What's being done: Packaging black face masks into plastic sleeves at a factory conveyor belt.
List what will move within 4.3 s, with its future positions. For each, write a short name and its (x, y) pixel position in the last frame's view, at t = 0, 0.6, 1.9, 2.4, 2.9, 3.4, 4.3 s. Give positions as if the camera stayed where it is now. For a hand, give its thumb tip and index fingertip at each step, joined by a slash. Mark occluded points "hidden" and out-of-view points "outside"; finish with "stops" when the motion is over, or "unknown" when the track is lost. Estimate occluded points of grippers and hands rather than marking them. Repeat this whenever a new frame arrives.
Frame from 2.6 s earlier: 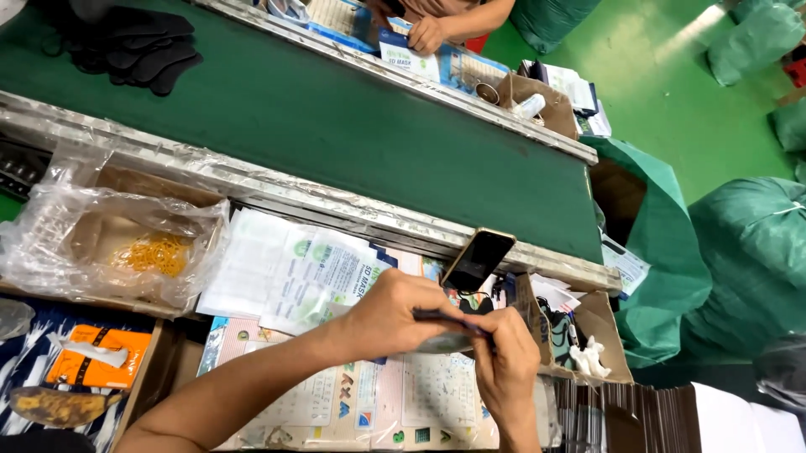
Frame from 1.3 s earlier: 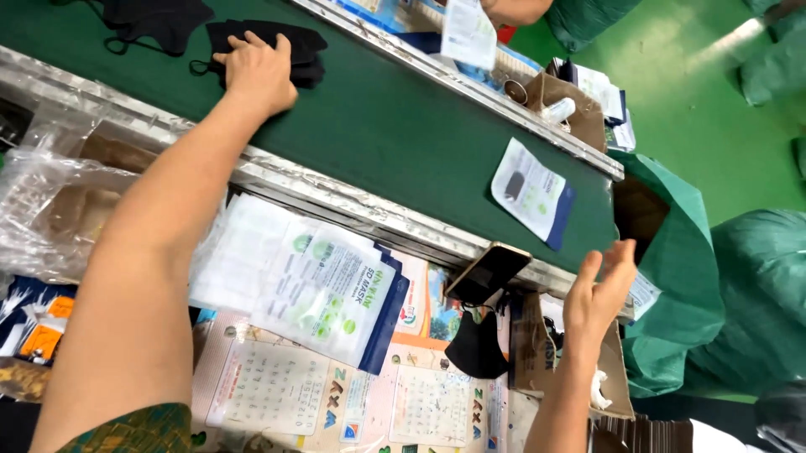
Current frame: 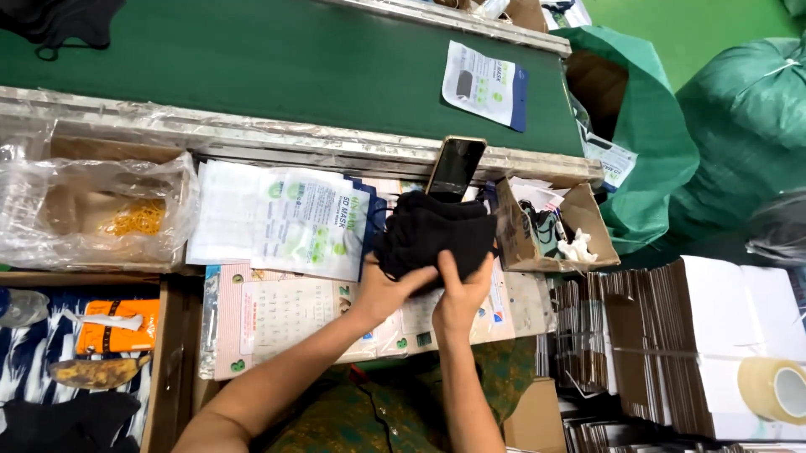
stack of black face masks: (435, 235) (415, 293) (449, 254) (437, 244) hidden hidden hidden
white and blue plastic mask sleeve: (315, 226) (315, 226) (330, 234) (361, 209) (411, 255) (415, 251) (439, 222)
left hand: (432, 289)/(429, 251) (410, 310)/(408, 252) (373, 247)/(362, 234) (380, 231)/(381, 216) (447, 271)/(450, 221) (441, 266)/(443, 236) (458, 198)/(462, 141)
right hand: (453, 255)/(478, 239) (416, 314)/(427, 293) (437, 270)/(455, 250) (413, 256)/(422, 249) (442, 274)/(449, 267) (445, 269)/(442, 260) (518, 222)/(518, 224)

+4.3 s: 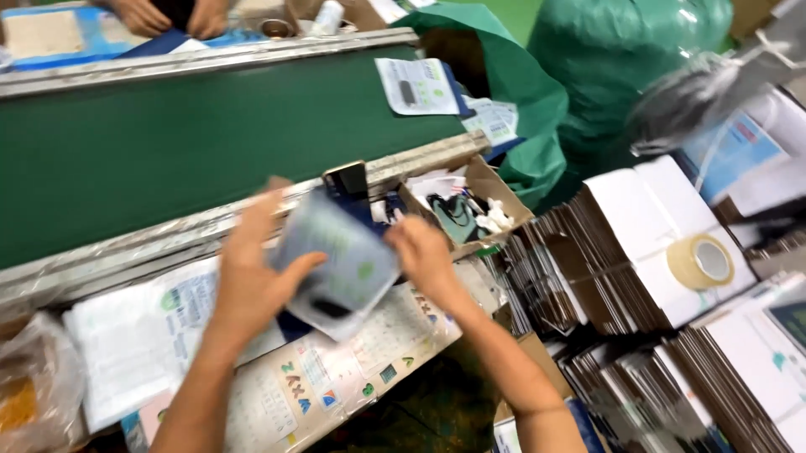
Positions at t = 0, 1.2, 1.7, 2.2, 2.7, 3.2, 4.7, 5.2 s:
white and blue plastic mask sleeve: (338, 262) (428, 100) (428, 100) (428, 100) (428, 100) (428, 100) hidden hidden
stack of black face masks: hidden hidden hidden hidden outside outside (384, 354) (333, 310)
right hand: (398, 231)/(400, 232) (372, 285)/(393, 310) (377, 290)/(389, 301) (376, 305)/(383, 312) (389, 312)/(395, 310) (411, 296)/(420, 291) (380, 334)/(369, 287) (353, 331)/(372, 292)

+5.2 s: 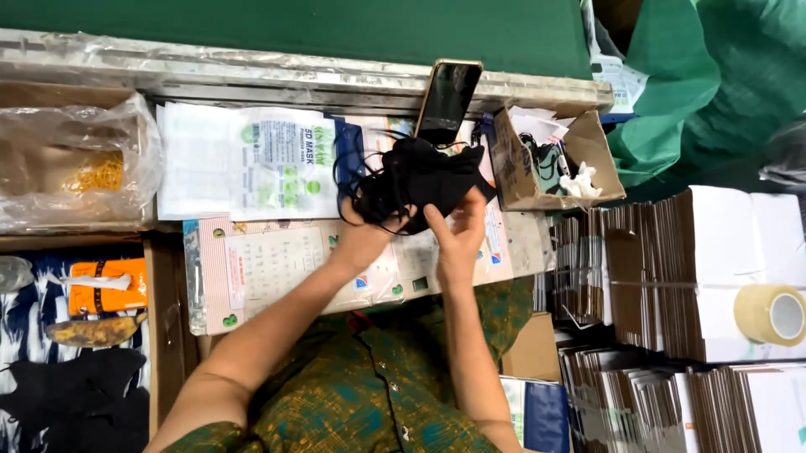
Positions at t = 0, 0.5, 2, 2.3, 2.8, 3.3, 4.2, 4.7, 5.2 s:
stack of black face masks: (418, 182) (416, 235) (447, 197) (431, 201) (442, 194) hidden hidden hidden hidden
white and blue plastic mask sleeve: (296, 164) (296, 164) (321, 175) (313, 179) (405, 167) (468, 223) (505, 201) (485, 154) (552, 6)
left hand: (413, 226)/(404, 208) (412, 240)/(407, 179) (367, 188)/(363, 177) (366, 186)/(364, 182) (405, 170)/(401, 163) (448, 218)/(454, 178) (487, 207)/(488, 198) (488, 152)/(496, 126) outside
right hand: (435, 208)/(467, 181) (420, 247)/(426, 223) (431, 214)/(452, 187) (415, 221)/(425, 195) (429, 199)/(445, 182) (465, 242)/(460, 220) (502, 207)/(508, 205) (528, 182)/(536, 169) (625, 78)/(673, 57)

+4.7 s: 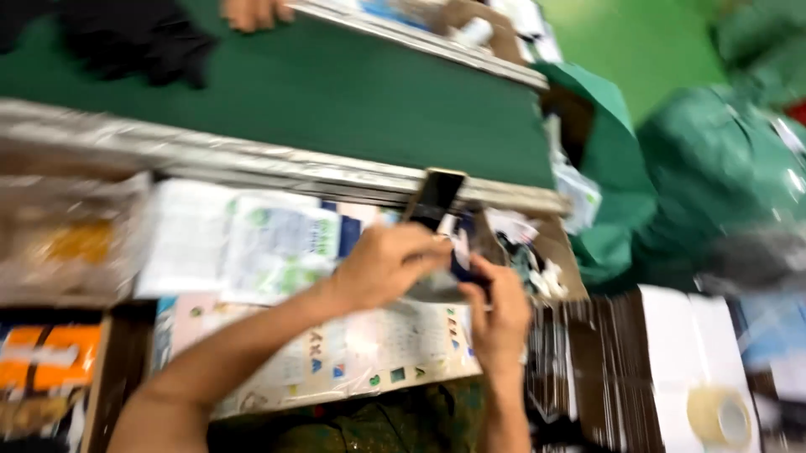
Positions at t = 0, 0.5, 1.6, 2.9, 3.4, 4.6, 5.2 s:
white and blue plastic mask sleeve: (435, 267) (502, 152) (525, 166) stops
stack of black face masks: (136, 38) (132, 57) (476, 338) (391, 340) (383, 343) (409, 305) (375, 295)
white and blue plastic mask sleeve: (287, 249) (287, 249) (287, 249) (287, 249) (287, 249) (298, 278) (322, 290)
left hand: (439, 262)/(445, 241) (205, 97)/(148, 28) (319, 293)/(319, 259) (387, 358)/(362, 279) (372, 357)/(376, 289) (357, 299)/(354, 292) (365, 280)/(373, 230)
right hand: (475, 285)/(480, 275) (546, 202)/(577, 189) (454, 298)/(466, 271) (378, 356)/(392, 326) (368, 350)/(386, 297) (394, 326)/(406, 304) (383, 299)/(398, 273)

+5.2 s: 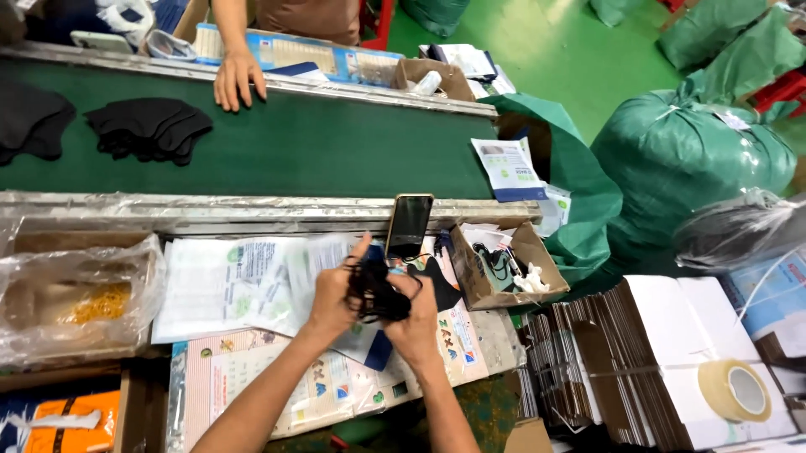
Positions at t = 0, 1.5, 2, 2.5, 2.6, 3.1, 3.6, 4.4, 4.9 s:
white and blue plastic mask sleeve: (330, 296) (401, 323) (503, 164) hidden hidden hidden hidden hidden hidden
stack of black face masks: (149, 128) (149, 128) (149, 128) (149, 128) (149, 128) (148, 101) (375, 263) (386, 283) (362, 358)
white and blue plastic mask sleeve: hidden hidden (337, 302) (286, 279) (283, 286) (275, 276) stops
left hand: (368, 284)/(369, 236) (399, 299)/(405, 293) (407, 335)/(407, 295) (323, 290)/(308, 256) (319, 268)/(304, 234) (181, 113)/(166, 80) (350, 267)/(356, 247) (381, 323)/(376, 294) (355, 358)/(359, 310)
right hand: (387, 300)/(397, 275) (451, 330)/(459, 321) (553, 224)/(526, 214) (458, 277)/(453, 270) (451, 279)/(447, 270) (450, 283)/(447, 274) (401, 269)/(428, 209) (403, 304)/(420, 282) (361, 371)/(365, 329)

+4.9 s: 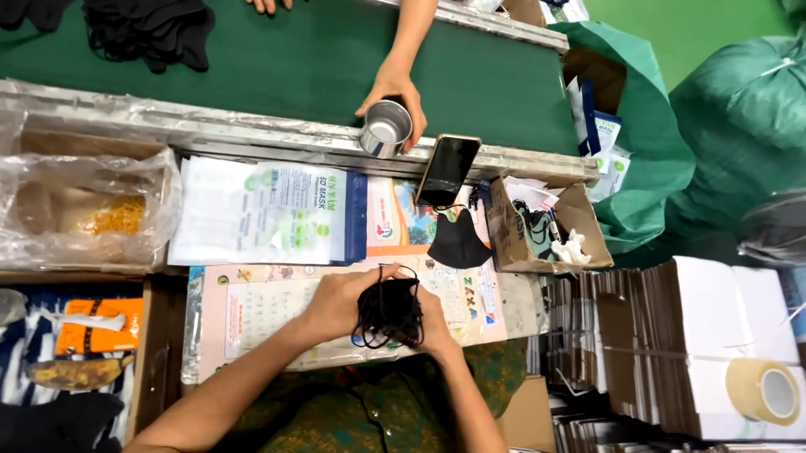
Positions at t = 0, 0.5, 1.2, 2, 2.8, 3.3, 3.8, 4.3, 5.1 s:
stack of black face masks: (389, 310) (388, 303) (405, 284) (422, 270) (422, 270) (422, 270) (416, 272) (431, 294) (466, 277)
small steel cup: (385, 127) (385, 127) (397, 182) (609, 422) (482, 338) hidden hidden hidden hidden
left hand: (382, 309)/(393, 262) (377, 284)/(405, 269) (411, 208)/(383, 125) (502, 381)/(537, 317) (444, 341)/(463, 324) (420, 328)/(435, 311) (399, 294)/(398, 256) (420, 313)/(400, 250) (393, 242)/(376, 222)
right hand: (385, 319)/(394, 277) (391, 291)/(400, 252) (406, 299)/(424, 267) (603, 439)/(589, 407) (459, 351)/(476, 340) (504, 339)/(517, 334) (412, 295)/(444, 274) (432, 313)/(445, 290) (449, 302)/(455, 290)

